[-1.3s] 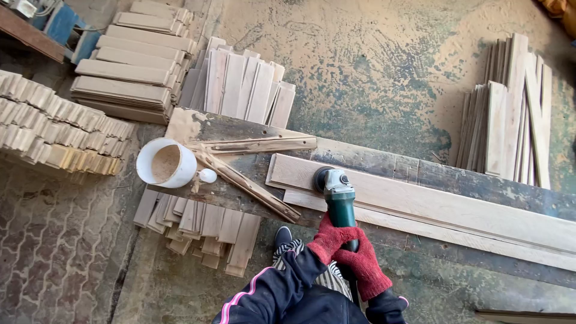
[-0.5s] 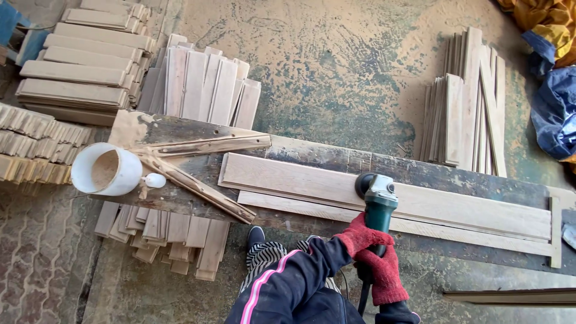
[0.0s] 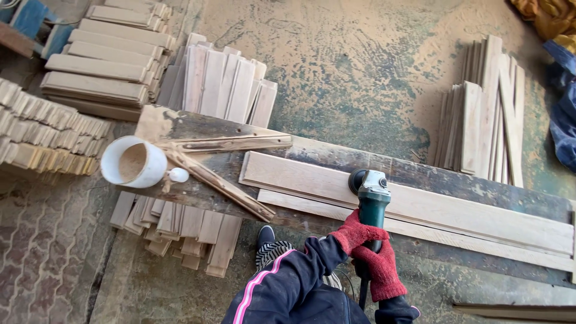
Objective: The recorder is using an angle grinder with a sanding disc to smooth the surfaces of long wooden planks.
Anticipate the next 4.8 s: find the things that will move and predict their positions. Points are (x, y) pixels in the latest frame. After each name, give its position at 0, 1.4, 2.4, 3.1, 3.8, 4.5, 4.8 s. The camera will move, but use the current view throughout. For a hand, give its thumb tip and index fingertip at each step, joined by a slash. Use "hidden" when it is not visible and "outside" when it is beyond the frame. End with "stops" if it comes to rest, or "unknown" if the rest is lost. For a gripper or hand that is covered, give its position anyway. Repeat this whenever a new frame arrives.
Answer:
green angle grinder: (373, 204) (319, 188) (389, 212) (281, 190) (355, 205) (344, 185) (283, 175)
left hand: (383, 236)/(374, 219) (330, 216)/(326, 203) (394, 247)/(390, 236) (294, 217)/(290, 203) (366, 235)/(354, 220) (359, 217)/(349, 205) (301, 209)/(299, 193)
right hand: (358, 251)/(368, 235) (311, 237)/(323, 207) (374, 259)/(381, 245) (269, 242)/(283, 224) (340, 254)/(350, 246) (336, 232)/(343, 223) (282, 226)/(291, 210)

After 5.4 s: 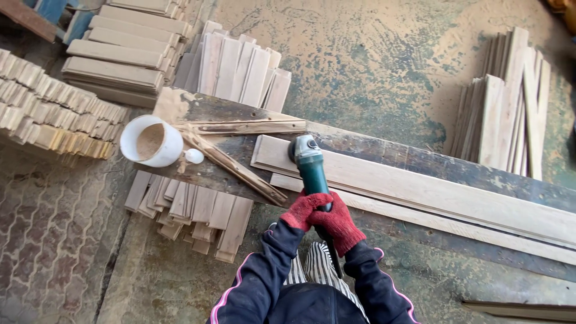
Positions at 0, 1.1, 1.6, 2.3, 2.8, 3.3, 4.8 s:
green angle grinder: (311, 169) (350, 184) (283, 172) (408, 210) (404, 209) (317, 187) (411, 200)
left hand: (325, 196)/(318, 184) (357, 218)/(357, 208) (302, 199)/(296, 190) (404, 244)/(404, 234) (404, 244)/(401, 230) (337, 217)/(328, 203) (416, 235)/(412, 223)
right hand: (307, 218)/(317, 198) (340, 233)/(347, 218) (274, 222)/(287, 208) (384, 251)/(392, 237) (384, 254)/(391, 241) (303, 235)/(316, 222) (396, 245)/(401, 231)

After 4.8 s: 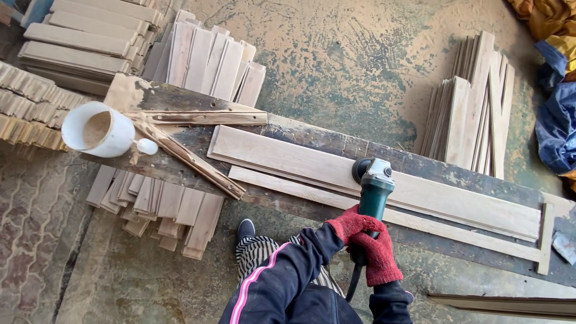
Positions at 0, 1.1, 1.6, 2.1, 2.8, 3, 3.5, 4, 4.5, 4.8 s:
green angle grinder: (374, 193) (229, 154) (294, 168) (373, 192) (265, 171) (234, 164) (275, 179) (252, 174) (334, 191) (323, 191)
left hand: (377, 226)/(375, 215) (243, 183)/(249, 175) (306, 202)/(307, 191) (376, 225)/(375, 215) (278, 200)/(282, 189) (260, 185)/(255, 180) (284, 211)/(289, 200) (266, 199)/(270, 195) (339, 220)/(339, 210) (329, 220)/(330, 209)
right hand: (358, 237)/(364, 223) (224, 202)/(235, 189) (289, 216)/(295, 197) (356, 234)/(363, 222) (256, 219)/(263, 203) (223, 210)/(228, 198) (267, 229)/(274, 213) (249, 225)/(257, 199) (317, 236)/(324, 225) (308, 239)/(317, 224)

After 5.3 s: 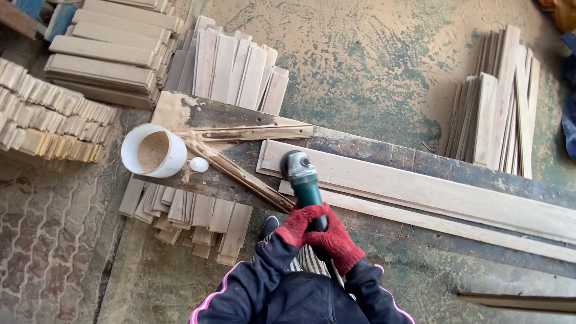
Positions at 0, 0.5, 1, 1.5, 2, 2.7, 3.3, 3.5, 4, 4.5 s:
green angle grinder: (305, 185) (373, 199) (402, 209) (341, 198) (376, 203) (329, 183) (422, 198) (411, 196) (338, 176) (393, 186)
left hand: (331, 216)/(323, 201) (380, 229)/(380, 220) (410, 240)/(404, 230) (356, 228)/(355, 215) (383, 232)/(382, 221) (342, 210)/(340, 202) (429, 226)/(420, 218) (419, 225)/(411, 215) (350, 200)/(348, 195) (402, 214)/(397, 208)
right hand: (292, 237)/(304, 213) (360, 249)/(368, 224) (384, 256)/(389, 245) (335, 250)/(340, 223) (367, 253)/(372, 231) (320, 235)/(331, 210) (401, 240)/(402, 232) (392, 240)/(396, 230) (325, 226)/(334, 208) (382, 231)/(387, 213)

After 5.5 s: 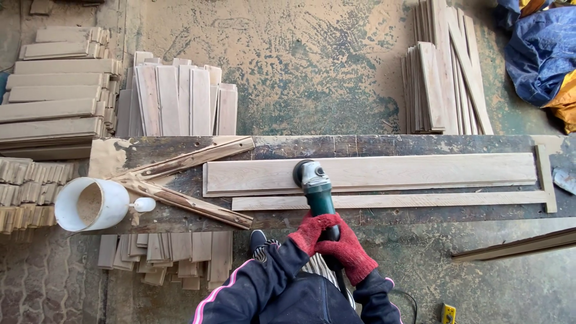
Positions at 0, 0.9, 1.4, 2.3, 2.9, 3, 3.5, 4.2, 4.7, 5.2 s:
green angle grinder: (319, 195) (298, 198) (326, 188) (312, 191) (224, 206) (225, 206) (315, 203) (264, 204) (233, 205) (237, 207)
left hand: (335, 221)/(334, 213) (318, 221)/(316, 211) (353, 207)/(342, 199) (328, 214)/(327, 206) (243, 227)/(249, 218) (245, 225)/(250, 219) (329, 232)/(328, 225) (282, 237)/(282, 223) (257, 236)/(259, 227) (257, 239)/(260, 227)
right hand: (318, 248)/(321, 221) (303, 252)/(303, 217) (327, 240)/(329, 217) (320, 240)/(320, 229) (235, 256)/(239, 229) (236, 258)/(239, 227) (315, 251)/(318, 239) (269, 255)/(271, 236) (237, 257)/(243, 237) (244, 259)/(249, 238)

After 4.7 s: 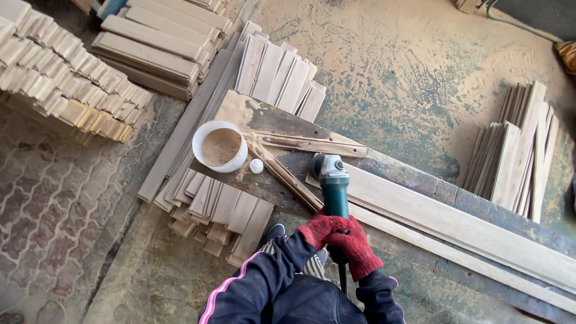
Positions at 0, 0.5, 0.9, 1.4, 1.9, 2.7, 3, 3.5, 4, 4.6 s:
green angle grinder: (335, 189) (340, 192) (334, 192) (330, 191) (403, 213) (338, 181) (345, 190) (391, 211) (340, 200) (349, 205)
left hand: (347, 226)/(347, 219) (353, 229)/(352, 219) (349, 229)/(348, 220) (346, 227)/(345, 220) (402, 247)/(399, 237) (350, 224)/(345, 205) (358, 203)/(350, 212) (393, 246)/(392, 238) (349, 236)/(349, 227) (356, 242)/(356, 229)
right hand: (329, 237)/(334, 222) (335, 242)/(339, 225) (334, 243)/(335, 223) (330, 241)/(332, 223) (381, 253)/(384, 238) (331, 229)/(337, 217) (334, 235)/(341, 223) (373, 253)/(374, 243) (331, 247)/(336, 230) (340, 251)/(343, 240)

